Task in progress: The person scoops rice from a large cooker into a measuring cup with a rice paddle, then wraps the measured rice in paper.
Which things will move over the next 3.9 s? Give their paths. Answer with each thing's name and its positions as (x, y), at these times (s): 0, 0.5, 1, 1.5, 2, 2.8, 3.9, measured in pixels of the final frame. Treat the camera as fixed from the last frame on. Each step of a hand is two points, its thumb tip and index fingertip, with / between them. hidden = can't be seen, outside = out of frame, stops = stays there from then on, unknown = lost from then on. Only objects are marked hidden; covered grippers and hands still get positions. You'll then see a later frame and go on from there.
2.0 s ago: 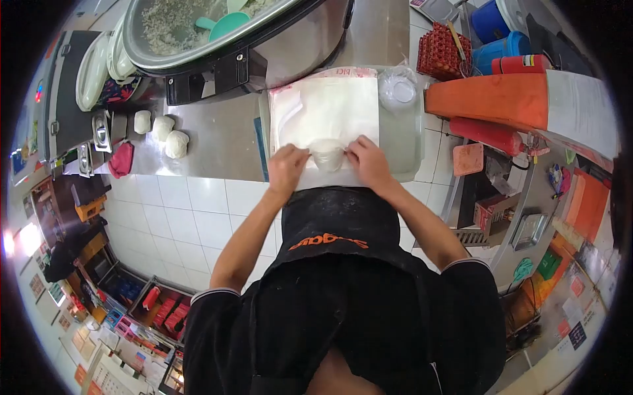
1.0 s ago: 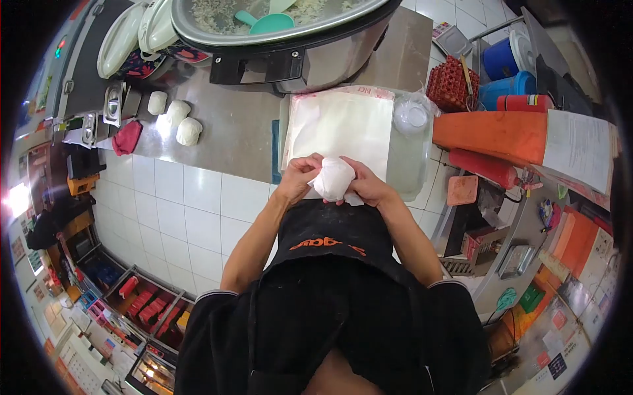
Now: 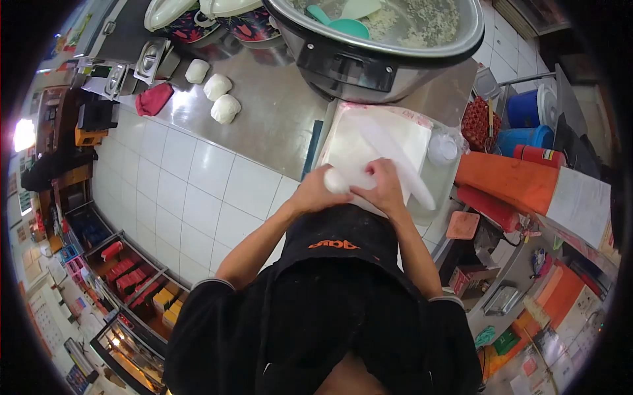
paper-wrapped rice ball: (337, 181) (196, 95) stops
white paper rice wrapper: (391, 163) (384, 145) (359, 174) (369, 185) (363, 173) (365, 178) (376, 164)
left hand: (347, 200)/(338, 181) (207, 94)/(189, 96) (328, 128)/(325, 113) (335, 176)/(342, 173) (342, 164)/(328, 150) (317, 149)/(309, 141) (347, 161)/(336, 130)
right hand: (356, 188)/(372, 170) (398, 161)/(415, 146) (371, 188)/(377, 178) (378, 192)/(388, 179) (379, 177)/(400, 152) (394, 154)/(398, 151) (421, 143)/(430, 132)

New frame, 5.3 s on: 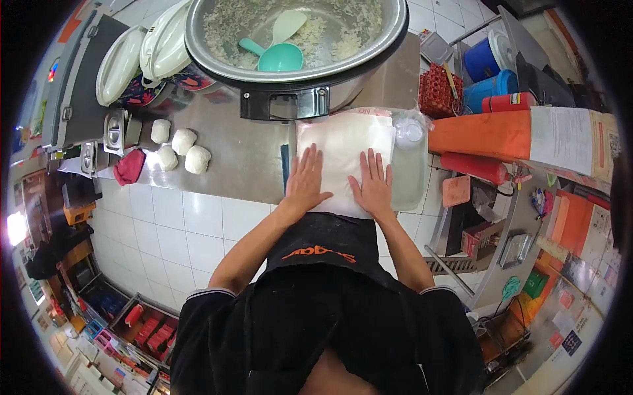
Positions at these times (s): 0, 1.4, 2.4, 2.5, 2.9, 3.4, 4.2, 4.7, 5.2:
teal measuring cup: (280, 57) outside outside (291, 7) outside (249, 29) (338, 33) (318, 69) (293, 68)
white rice paddle: (287, 26) (287, 26) (104, 15) (118, 92) (181, 114) (187, 84) (186, 94) (177, 122) (179, 133)
left hand: (329, 193)/(320, 153) outside (107, 65)/(114, 57) (136, 127)/(136, 117) (192, 141)/(199, 135) (206, 100)/(209, 96) (221, 98)/(209, 98) (239, 101)/(205, 103) (241, 108)/(203, 111)
right hand: (352, 178)/(364, 154) outside outside (315, 14)/(317, 13) (300, 9)/(303, 5) (274, 29)/(263, 14) (358, 25)/(360, 25) (336, 46)/(341, 45) (312, 54)/(322, 51)

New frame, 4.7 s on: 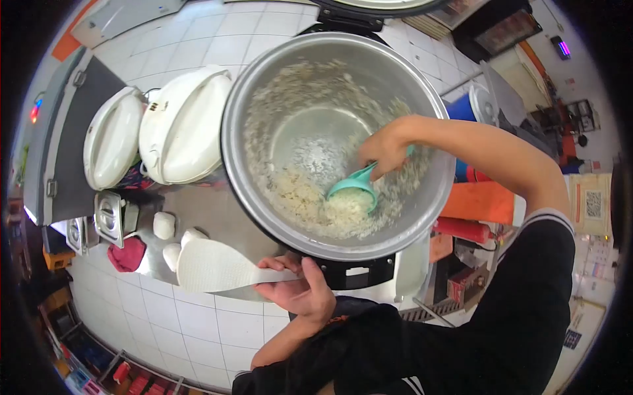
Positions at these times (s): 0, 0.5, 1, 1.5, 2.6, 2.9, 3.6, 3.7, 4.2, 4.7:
teal measuring cup: (353, 193) (331, 193) (354, 111) (366, 79) (374, 93) (396, 78) (383, 92) (385, 92) (407, 258) (398, 256)
white rice paddle: (222, 267) (222, 272) (263, 150) (404, 84) (407, 92) (345, 84) (371, 104) (335, 99) (307, 161) (307, 161)
left hand: (305, 260)/(263, 258) (301, 261)/(258, 262) (246, 252)/(227, 213) (412, 144)/(398, 136) (406, 131)/(382, 129) (346, 124)/(331, 121) (385, 156)/(366, 154) (343, 134)/(325, 128) (369, 287)/(366, 276) (331, 299)/(342, 293)
right hand: (378, 177)/(380, 172) (360, 190)/(367, 184) (407, 157)/(410, 164) (403, 133)/(401, 151) (411, 168)/(412, 176) (446, 169)/(443, 175) (428, 173)/(425, 178) (429, 179)/(425, 182) (420, 303)/(413, 297) (419, 294)/(419, 274)

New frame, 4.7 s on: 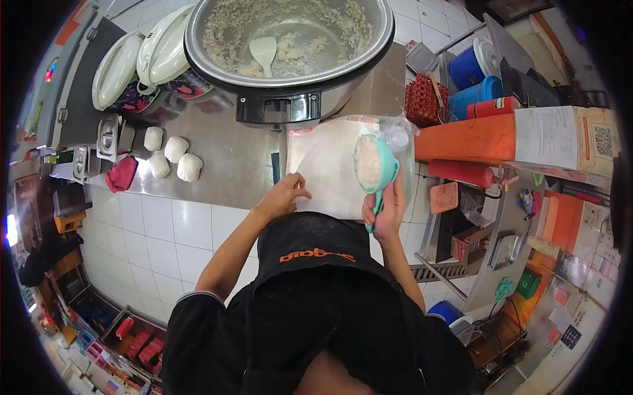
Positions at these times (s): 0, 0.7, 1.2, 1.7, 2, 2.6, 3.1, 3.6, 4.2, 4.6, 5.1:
teal measuring cup: (375, 165) (370, 38) (285, 58) stops
white paper rice wrapper: (336, 172) (333, 172) (332, 172) (335, 179) (336, 175) (336, 173) (332, 178) (340, 190) (339, 184) (335, 184) (334, 185)
left hand: (297, 205)/(308, 196) (295, 203)/(299, 197) (298, 191)/(300, 188) (296, 211)/(299, 207) (296, 185)/(297, 194) (313, 189)/(309, 181) (337, 210)/(344, 193) (340, 211)/(342, 201) (315, 196)/(314, 192) (316, 187)/(313, 176) (317, 189)/(317, 179)
right hand: (385, 186)/(385, 164) (382, 94)/(395, 68) (352, 210)/(357, 190) (375, 217)/(373, 210) (377, 185)/(371, 190) (360, 149)/(365, 142) (340, 167)/(340, 159) (347, 198)/(346, 189) (360, 186)/(360, 182) (354, 182)/(355, 175) (355, 181)/(350, 172)

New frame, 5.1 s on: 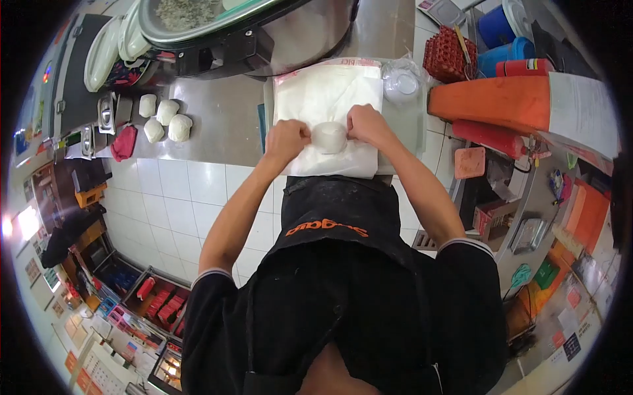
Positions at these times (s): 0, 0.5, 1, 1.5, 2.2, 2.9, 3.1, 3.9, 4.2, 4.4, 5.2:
teal measuring cup: (233, 2) (233, 2) (233, 2) (233, 2) (233, 2) outside outside (539, 64) outside outside (273, 40)
white rice paddle: (232, 3) (232, 3) (232, 3) (232, 3) (232, 3) (232, 3) (232, 3) outside outside (140, 60) (169, 76)
white paper rice wrapper: (328, 137) (316, 161) (275, 143) (255, 163) (187, 97) stops
left hand: (307, 141)/(307, 130) (298, 159)/(292, 152) (271, 144)/(267, 136) (244, 180)/(241, 153) (189, 103)/(167, 94) (84, 114)/(72, 113) unknown
right hand: (354, 132)/(348, 123) (322, 164)/(312, 151) (283, 154)/(276, 140) (249, 161)/(240, 132) (162, 107)/(172, 103) (239, 0)/outside outside (530, 84)/(549, 73) outside outside (273, 10)/(263, 10)

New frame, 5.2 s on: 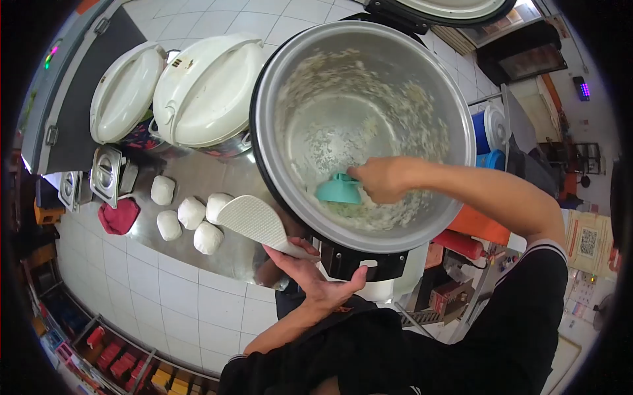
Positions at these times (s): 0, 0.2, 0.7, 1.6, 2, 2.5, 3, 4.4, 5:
teal measuring cup: (339, 190) (358, 189) (362, 105) (353, 192) (383, 188) (425, 126) (478, 142) (481, 168) (406, 284)
white rice paddle: (257, 222) (250, 222) (261, 224) (264, 223) (261, 215) (373, 83) (441, 91) (358, 107) (320, 139)
left hand: (362, 268)/(266, 240) (356, 266)/(261, 237) (356, 269)/(265, 241) (357, 265)/(269, 240) (353, 266)/(267, 237) (363, 192)/(351, 134) (467, 182)/(459, 150) (382, 169)/(360, 161) (349, 290)/(342, 259)
right hand: (371, 184)/(351, 166) (386, 175)/(365, 173) (395, 115)/(381, 90) (377, 175)/(378, 171) (414, 178)/(406, 177) (436, 166)/(425, 161) (452, 143)/(446, 149) (455, 174)/(450, 175) (408, 297)/(394, 294)

